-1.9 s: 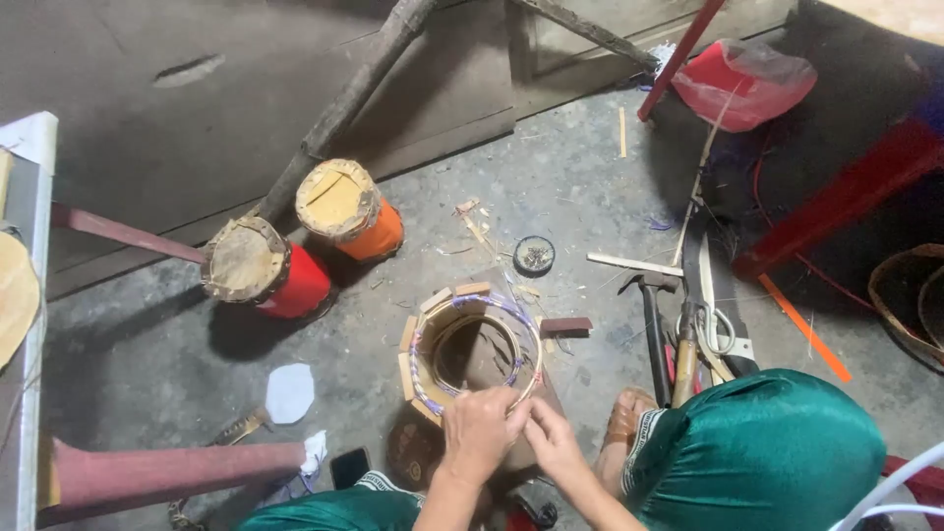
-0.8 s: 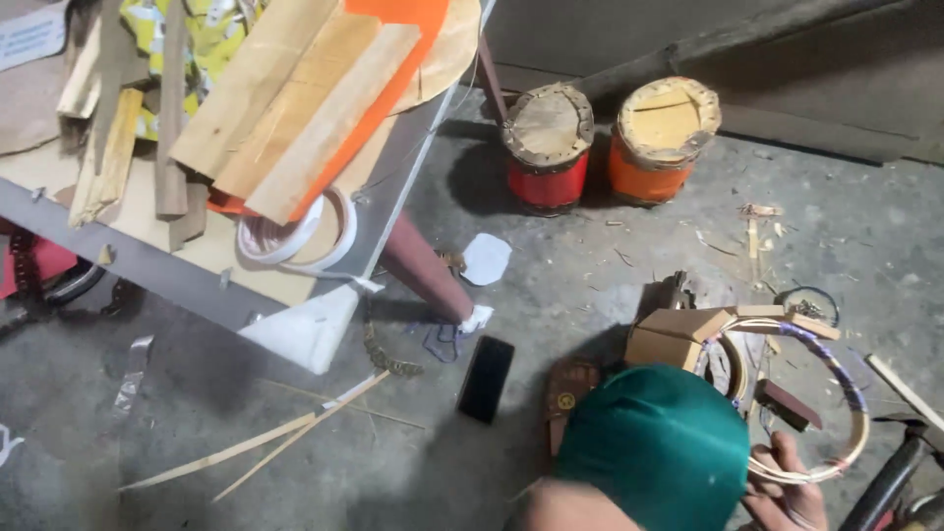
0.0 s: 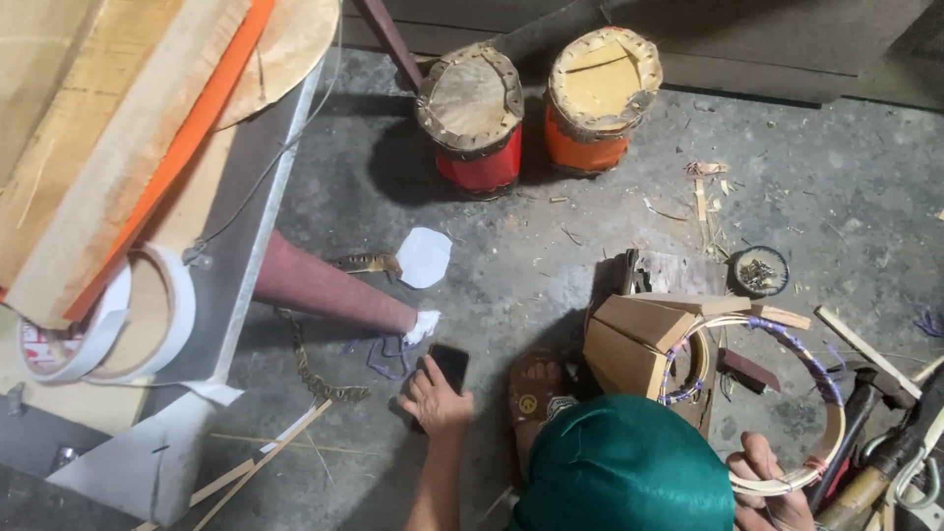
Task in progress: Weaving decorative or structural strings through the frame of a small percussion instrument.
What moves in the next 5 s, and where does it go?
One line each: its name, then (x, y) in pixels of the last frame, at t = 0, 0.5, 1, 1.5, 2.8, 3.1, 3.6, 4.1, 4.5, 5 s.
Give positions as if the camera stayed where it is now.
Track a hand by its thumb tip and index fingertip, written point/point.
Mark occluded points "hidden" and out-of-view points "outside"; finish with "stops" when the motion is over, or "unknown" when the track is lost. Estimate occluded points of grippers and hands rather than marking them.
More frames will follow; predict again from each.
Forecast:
wooden slat drum frame with bamboo hoops: (715, 381) (719, 380) (717, 378) (719, 375) (708, 388) (706, 388) (670, 371) (694, 379) (720, 393) (707, 382)
thin purple plastic string: hidden hidden hidden hidden (709, 507) (727, 504) (696, 487) (721, 486) (779, 502) (780, 460)
left hand: (466, 396)/(424, 359) (460, 406)/(419, 366) (426, 440)/(405, 422) (419, 433)/(400, 408) (754, 506)/(756, 490) (754, 498)/(750, 469) (729, 489)/(716, 455) (732, 475)/(734, 454) (773, 484)/(765, 477) (760, 476)/(757, 455)
right hand: (770, 456)/(765, 472) (772, 457)/(762, 465) (766, 457)/(758, 462) (759, 449)/(748, 452) (670, 430)/(664, 437) (691, 412)/(705, 435) (649, 391)/(641, 391) (674, 402)/(676, 401) (847, 493)/(819, 456) (824, 450)/(795, 452)

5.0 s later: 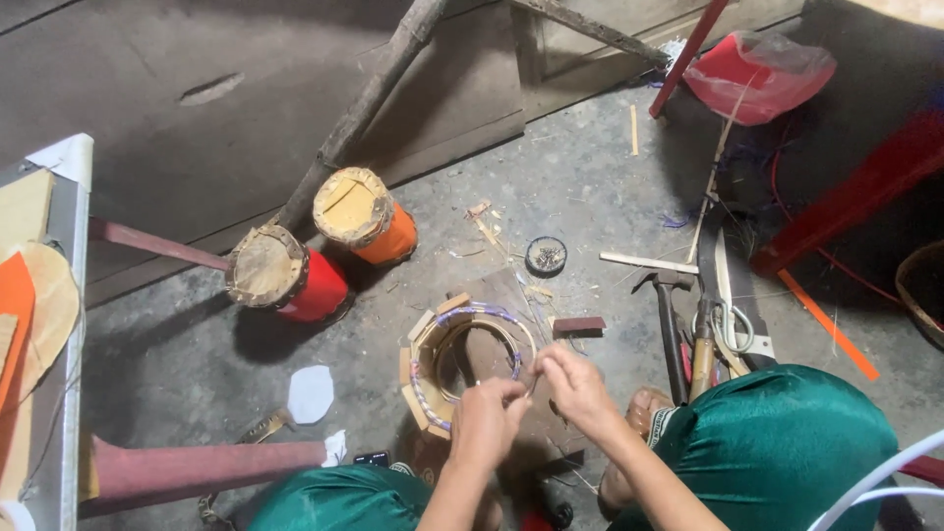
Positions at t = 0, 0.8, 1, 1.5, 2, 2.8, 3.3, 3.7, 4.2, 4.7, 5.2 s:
thin purple plastic string: (533, 385) (532, 407) (549, 405) (529, 412) (511, 384) (522, 372) (499, 351) (523, 356) (526, 376) stops
left hand: (531, 404)/(527, 391) (524, 411)/(515, 424) (534, 416)/(519, 424) (535, 420)/(529, 421) (533, 409)/(538, 383) (537, 396)/(532, 404) (517, 385)/(525, 400) (514, 386)/(521, 411) (526, 390)/(532, 371) stops
right hand: (543, 363)/(533, 374) (553, 375)/(550, 382) (584, 389)/(588, 400) (512, 357)/(517, 366) (479, 348)/(494, 357) (532, 357)/(532, 358) (501, 368)/(481, 372) (511, 394)/(500, 415) (680, 332)/(659, 307) (543, 381)/(536, 377) (537, 382)/(529, 380)

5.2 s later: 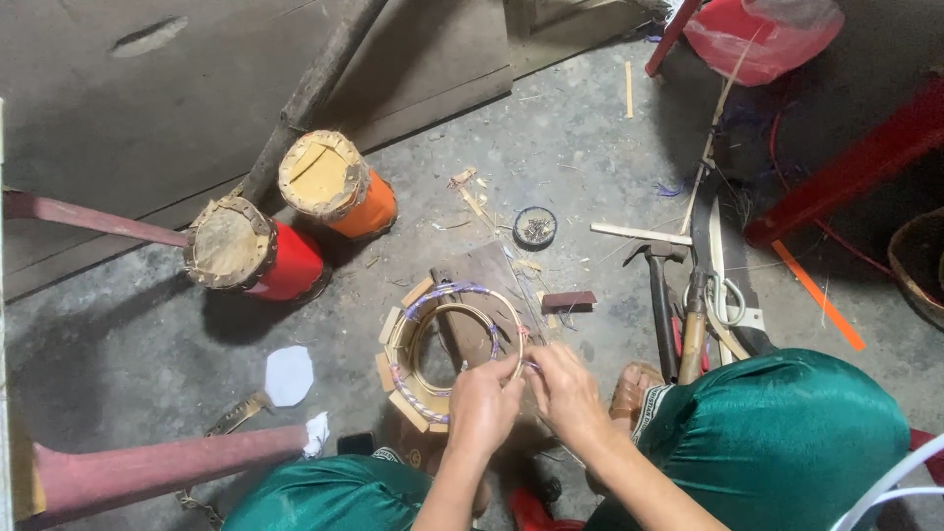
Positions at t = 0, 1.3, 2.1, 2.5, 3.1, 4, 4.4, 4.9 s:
wooden slat drum frame with bamboo hoops: (448, 354) (449, 350) (466, 340) (462, 337) (462, 343) (441, 352) stops
thin purple plastic string: (525, 361) (519, 346) (550, 379) (540, 378) (517, 375) (498, 360) (481, 360) (497, 353)
left hand: (523, 375)/(522, 354) (505, 396)/(513, 398) (528, 377)/(515, 391) (522, 379)/(506, 392) (523, 388)/(509, 391) (510, 373)/(512, 350) (500, 380)/(505, 385) (505, 370)/(513, 371)
right hand: (530, 368)/(523, 366) (525, 364)/(523, 385) (582, 382)/(576, 410) (576, 374)/(572, 400) (521, 342)/(523, 350) (484, 334)/(487, 346) (500, 359)/(505, 355) (506, 342)/(501, 349)

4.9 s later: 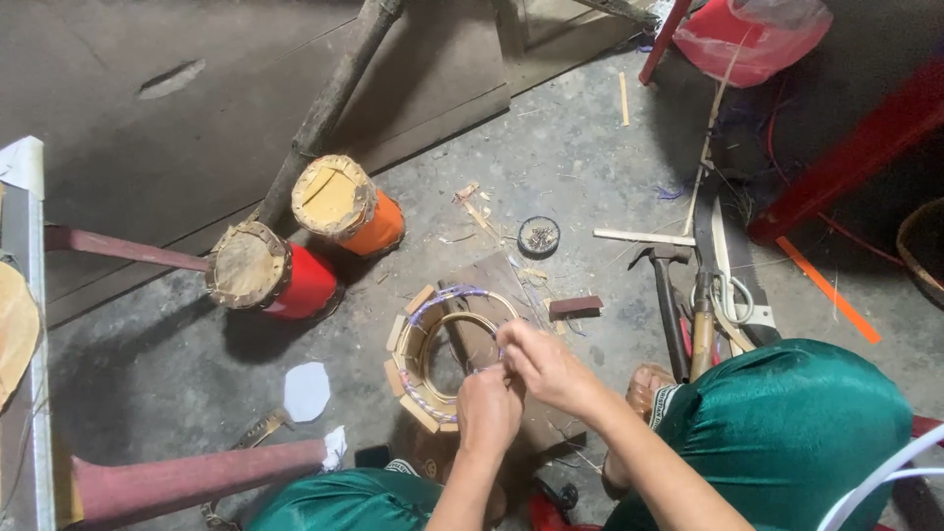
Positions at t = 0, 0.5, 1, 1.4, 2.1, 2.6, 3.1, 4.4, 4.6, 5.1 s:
wooden slat drum frame with bamboo hoops: (453, 355) (453, 355) (452, 357) (456, 357) (456, 359) (463, 353) (462, 355) (432, 367) (436, 365) (478, 329)
thin purple plastic string: (503, 358) (502, 350) (518, 353) (543, 366) (539, 377) (527, 363) (517, 369) (498, 350) (496, 349) (542, 346)
left hand: (513, 375)/(521, 376) (509, 382)/(517, 388) (521, 373)/(532, 380) (526, 372)/(528, 372) (521, 374)/(524, 381) (524, 371)/(533, 385) (524, 379)/(526, 399) (497, 374)/(502, 375) (506, 387)/(502, 392) (532, 367)/(538, 365)
right hand: (510, 347)/(506, 354) (518, 353)/(511, 365) (523, 335)/(522, 342) (585, 340)/(583, 346) (575, 361)/(573, 366) (527, 329)/(529, 333) (482, 337)/(489, 343) (512, 339)/(503, 354) (507, 338)/(502, 356) (557, 314)/(552, 317)

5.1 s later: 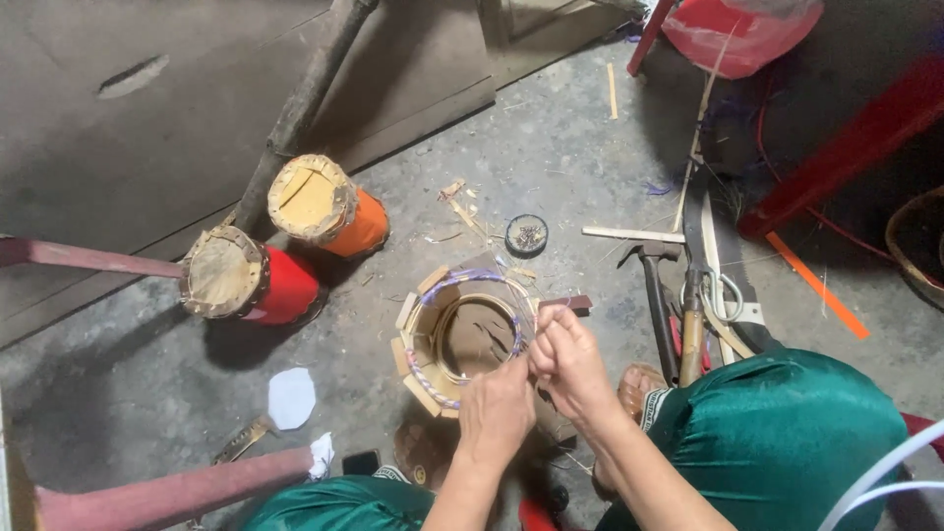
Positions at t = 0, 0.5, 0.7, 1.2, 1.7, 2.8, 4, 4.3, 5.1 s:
thin purple plastic string: (529, 357) (549, 361) (557, 372) (545, 379) (538, 373) (526, 354) (532, 352) (567, 329) (530, 352)
left hand: (520, 377)/(526, 375) (538, 377)/(531, 389) (543, 376)/(534, 390) (534, 379)/(530, 383) (541, 383)/(536, 364) (524, 361)/(543, 360) (538, 363)/(539, 332) (538, 361)/(518, 311) (517, 375)/(521, 382)
right hand: (544, 324)/(539, 328) (576, 346)/(578, 340) (594, 364)/(605, 353) (571, 377)/(581, 370) (534, 345)/(534, 345) (540, 332)/(534, 330) (511, 330)/(505, 322) (589, 331)/(585, 316) (541, 329)/(532, 334)

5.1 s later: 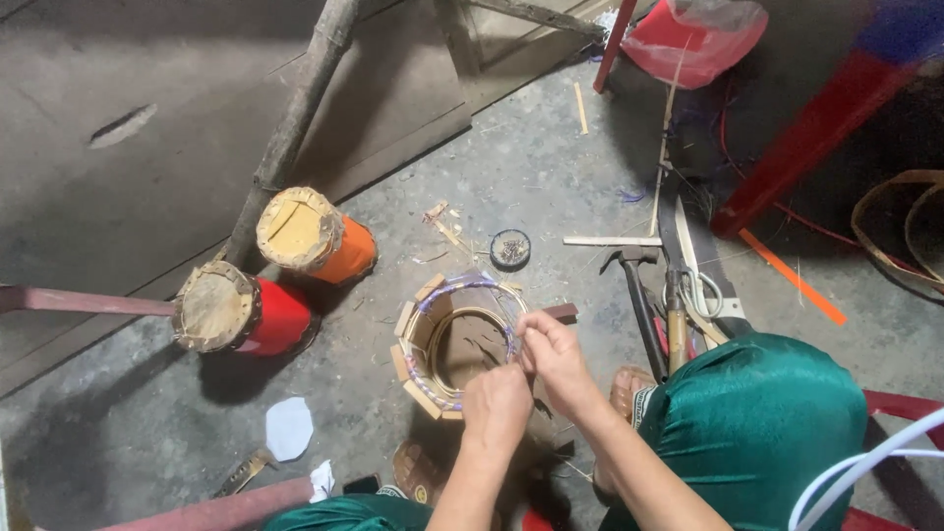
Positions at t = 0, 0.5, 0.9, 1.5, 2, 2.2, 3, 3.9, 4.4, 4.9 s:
wooden slat drum frame with bamboo hoops: (460, 347) (466, 342) (478, 340) (461, 337) stops
thin purple plastic string: (519, 355) (548, 370) (549, 377) (539, 365) (528, 364) (525, 364) (525, 461) (504, 369) (474, 348) (486, 340)
left hand: (510, 380)/(514, 387) (539, 369)/(522, 377) (546, 377)/(527, 391) (522, 370)/(505, 386) (520, 368)/(505, 393) (521, 369)/(506, 390) (519, 381)/(506, 395) (517, 388)/(517, 389) (513, 368)/(517, 400) (520, 371)/(525, 367)
right hand: (526, 331)/(518, 336) (594, 347)/(586, 342) (575, 347)/(572, 342) (560, 346)/(554, 371) (675, 355)/(665, 328) (585, 350)/(584, 317) (514, 387)/(517, 395) (485, 341)/(488, 354) (450, 323)/(447, 330) (470, 309)/(465, 318)

